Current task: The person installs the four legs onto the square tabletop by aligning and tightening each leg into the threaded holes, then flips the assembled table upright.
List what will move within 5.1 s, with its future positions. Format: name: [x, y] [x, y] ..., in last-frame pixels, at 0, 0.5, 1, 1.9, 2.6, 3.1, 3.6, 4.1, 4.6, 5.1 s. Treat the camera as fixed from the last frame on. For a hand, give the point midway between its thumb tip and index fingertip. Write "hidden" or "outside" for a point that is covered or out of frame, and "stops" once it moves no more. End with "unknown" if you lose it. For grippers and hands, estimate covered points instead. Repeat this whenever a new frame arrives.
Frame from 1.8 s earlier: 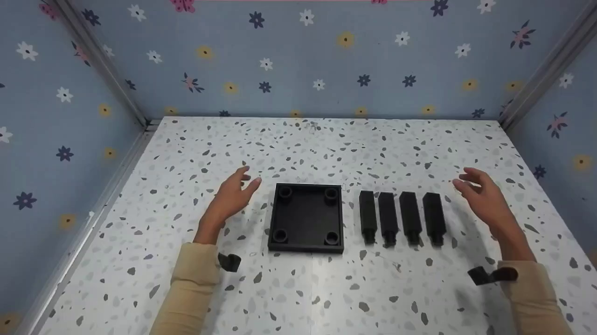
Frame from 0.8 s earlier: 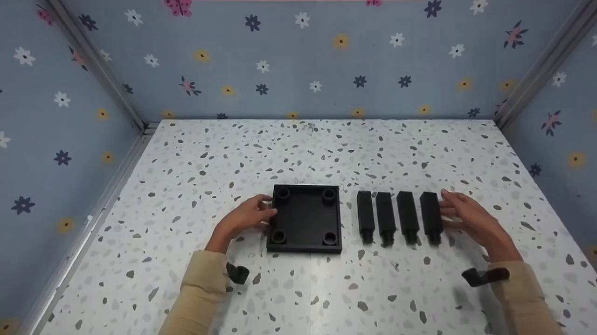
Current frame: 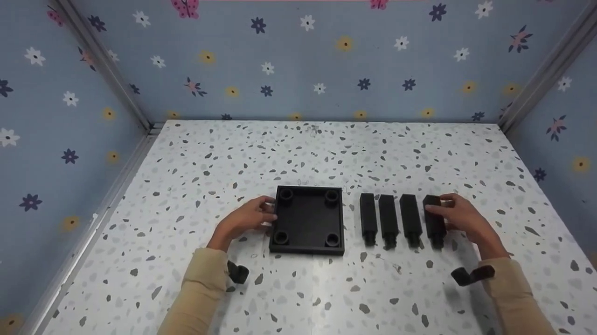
black square table leg: [435, 220] [435, 219] [439, 220] [436, 207] [420, 198] [406, 193] [388, 189] [368, 188] [350, 188] [340, 186]
right hand: [425, 197] [425, 197] [433, 196] [433, 182] [418, 172] [404, 167] [385, 165] [363, 164] [346, 164] [337, 164]

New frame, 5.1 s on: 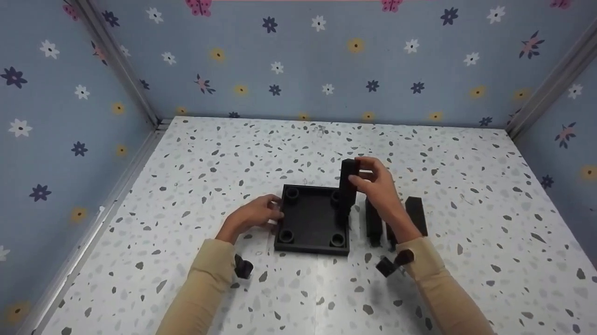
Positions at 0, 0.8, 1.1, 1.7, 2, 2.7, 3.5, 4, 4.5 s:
black square table leg: [347, 186] [334, 180] [328, 179] [317, 176] [312, 176] [302, 175] [294, 176] stops
right hand: [345, 164] [331, 161] [326, 159] [315, 158] [310, 158] [300, 158] [291, 160] [290, 164] [292, 157]

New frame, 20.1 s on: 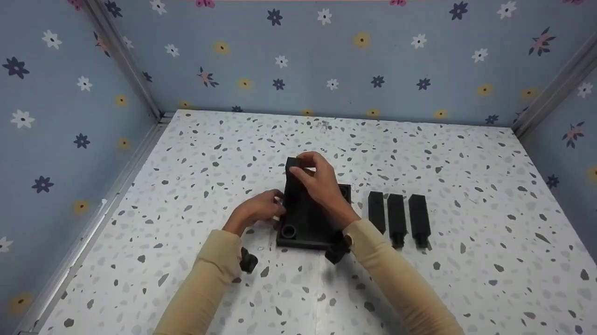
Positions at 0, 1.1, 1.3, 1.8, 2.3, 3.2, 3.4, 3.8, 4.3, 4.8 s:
right hand: [287, 159] [289, 159] [291, 158] [306, 155] [326, 157] [352, 169] [357, 170] [373, 170] [389, 175] [401, 180]

